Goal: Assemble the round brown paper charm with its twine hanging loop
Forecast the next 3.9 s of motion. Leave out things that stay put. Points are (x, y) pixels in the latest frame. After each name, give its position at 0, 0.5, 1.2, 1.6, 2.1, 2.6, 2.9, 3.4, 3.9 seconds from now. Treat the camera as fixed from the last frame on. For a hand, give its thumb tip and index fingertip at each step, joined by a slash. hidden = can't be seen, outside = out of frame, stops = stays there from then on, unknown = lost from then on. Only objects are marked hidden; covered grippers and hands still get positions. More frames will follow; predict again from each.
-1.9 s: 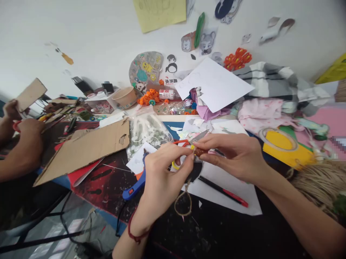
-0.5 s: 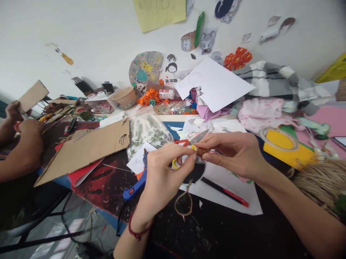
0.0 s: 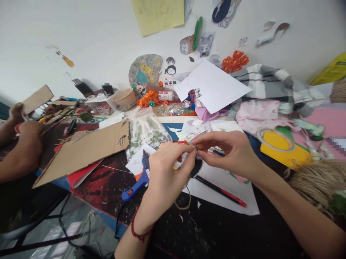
round brown paper charm with twine loop: (196, 165) (196, 161) (221, 134) (333, 93) (300, 50) (291, 2) outside outside hidden
left hand: (193, 152)/(195, 154) (194, 153)/(199, 153) (221, 109)/(236, 99) (316, 92)/(313, 85) (300, 48)/(278, 67) (275, 27)/(270, 44) (268, 33)/(267, 33) (294, 13)/outside (294, 3)/outside
right hand: (198, 154)/(192, 144) (198, 154)/(193, 147) (230, 119)/(228, 115) (293, 85)/(271, 100) (276, 84)/(251, 94) (310, 4)/(294, 21) outside unknown

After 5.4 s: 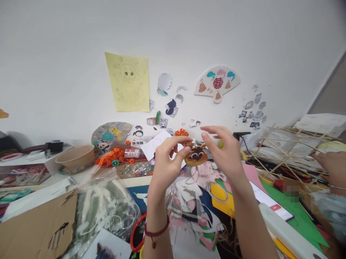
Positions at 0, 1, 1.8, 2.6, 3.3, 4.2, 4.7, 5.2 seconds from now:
round brown paper charm with twine loop: (196, 155) (187, 155) (190, 151) (197, 151) stops
left hand: (190, 146)/(194, 142) (178, 135)/(179, 151) (185, 144)/(187, 138) (187, 146)/(191, 140) (183, 145)/(190, 141) (182, 147)/(189, 144) (182, 146)/(187, 141) (185, 146)/(190, 141)
right hand: (202, 134)/(201, 130) (184, 149)/(176, 141) (188, 145)/(185, 143) (193, 145)/(193, 150) (192, 148)/(189, 149) (190, 149)/(188, 157) (192, 148)/(186, 150) (193, 150)/(189, 153)

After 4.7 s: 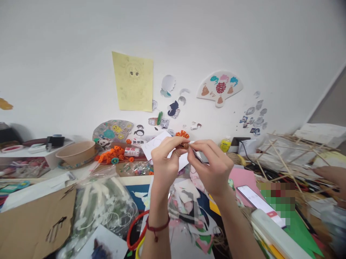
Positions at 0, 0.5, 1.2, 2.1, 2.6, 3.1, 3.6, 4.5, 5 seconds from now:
round brown paper charm with twine loop: (197, 155) (199, 155) (199, 154) (198, 148) (209, 149) (206, 146) (192, 134) (190, 129) (189, 134)
left hand: (184, 147)/(190, 143) (187, 147)/(193, 142) (186, 146)/(193, 141) (185, 147)/(192, 141) (196, 157)/(193, 152) (198, 151)/(198, 154) (191, 144)/(190, 147) (190, 140)/(190, 143) (187, 142)/(186, 145)
right hand: (194, 149)/(188, 151) (195, 152)/(191, 154) (195, 147)/(192, 151) (195, 148)/(194, 144) (214, 143)/(204, 140) (209, 143)/(224, 121) (198, 152)/(196, 146) (196, 149)/(199, 146) (201, 142)/(197, 138)

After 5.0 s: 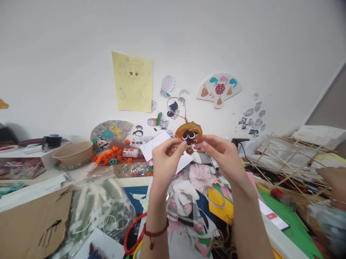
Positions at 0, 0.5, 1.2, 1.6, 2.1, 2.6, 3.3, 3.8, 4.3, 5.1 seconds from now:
round brown paper charm with twine loop: (189, 135) (196, 137) (199, 137) (200, 135) (194, 136) (193, 137) (207, 145) (187, 199) (212, 208) (239, 199)
scissors with red and yellow handles: (166, 200) (166, 200) (166, 200) (166, 200) (166, 200) (166, 200) (166, 200) (166, 200) (151, 230) outside
left hand: (187, 142)/(186, 145) (185, 146)/(184, 145) (199, 159)/(197, 157) (195, 158)/(190, 144) (189, 146)/(192, 153) (189, 148)/(191, 150) (157, 136)/(171, 153) outside (143, 240)/(146, 233) (163, 255)/(142, 230)
right hand: (200, 143)/(197, 138) (200, 143)/(200, 141) (206, 141)/(206, 139) (204, 140)/(205, 139) (200, 142)/(200, 140) (198, 142)/(198, 140) (206, 147)/(204, 144) (181, 186)/(178, 185) (200, 172)/(193, 184) (252, 184)/(238, 181)

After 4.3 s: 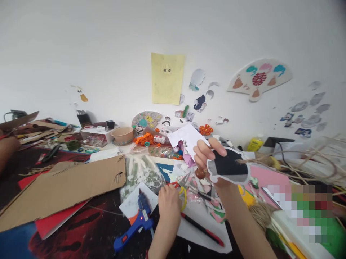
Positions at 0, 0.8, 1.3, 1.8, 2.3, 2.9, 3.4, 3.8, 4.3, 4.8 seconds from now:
round brown paper charm with twine loop: (228, 165) (249, 164) (247, 168) (230, 175) (234, 148) (247, 146) (249, 153) (252, 155) (245, 155) (239, 171)
scissors with red and yellow handles: (181, 184) (184, 192) (176, 189) (172, 158) (187, 138) (180, 142) (169, 168) (172, 175) (171, 179) (168, 170)
left hand: (171, 196)/(173, 193) (188, 202)/(174, 184) (184, 193)/(175, 188) (199, 167)/(185, 163) (217, 147)/(202, 144) (201, 159)/(187, 145) (183, 189)/(169, 169) (188, 201)/(168, 184) (181, 199)/(166, 185) (173, 179)/(168, 165)
right hand: (222, 143)/(216, 154) (259, 152)/(251, 155) (249, 153)/(246, 160) (235, 160)/(232, 167) (224, 158)/(225, 143) (229, 152)/(235, 142) (229, 156)/(235, 150) (230, 153)/(238, 149) (225, 156)/(232, 152) (240, 191)/(227, 157)

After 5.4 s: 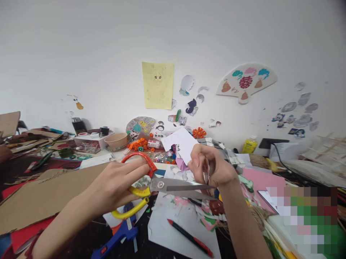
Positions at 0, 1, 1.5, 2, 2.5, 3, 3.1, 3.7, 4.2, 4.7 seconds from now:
round brown paper charm with twine loop: (207, 173) (202, 167) (203, 166) (209, 149) (218, 143) (236, 141) (238, 143) (231, 150) (222, 163) (221, 167)
scissors with red and yellow handles: (159, 185) (155, 185) (156, 186) (168, 162) (179, 138) (172, 131) (172, 133) (163, 148) (169, 172) (169, 173)
left hand: (148, 184)/(148, 176) (142, 191)/(142, 182) (140, 188)/(142, 189) unknown
right hand: (211, 197)/(195, 165) (204, 188)/(192, 155) (204, 185)/(192, 154) (197, 156)/(200, 141) (207, 146)/(208, 133) (219, 144)/(227, 133) (219, 143)/(229, 136) (218, 141)/(224, 146) (213, 152)/(212, 160) (211, 158)/(210, 164)

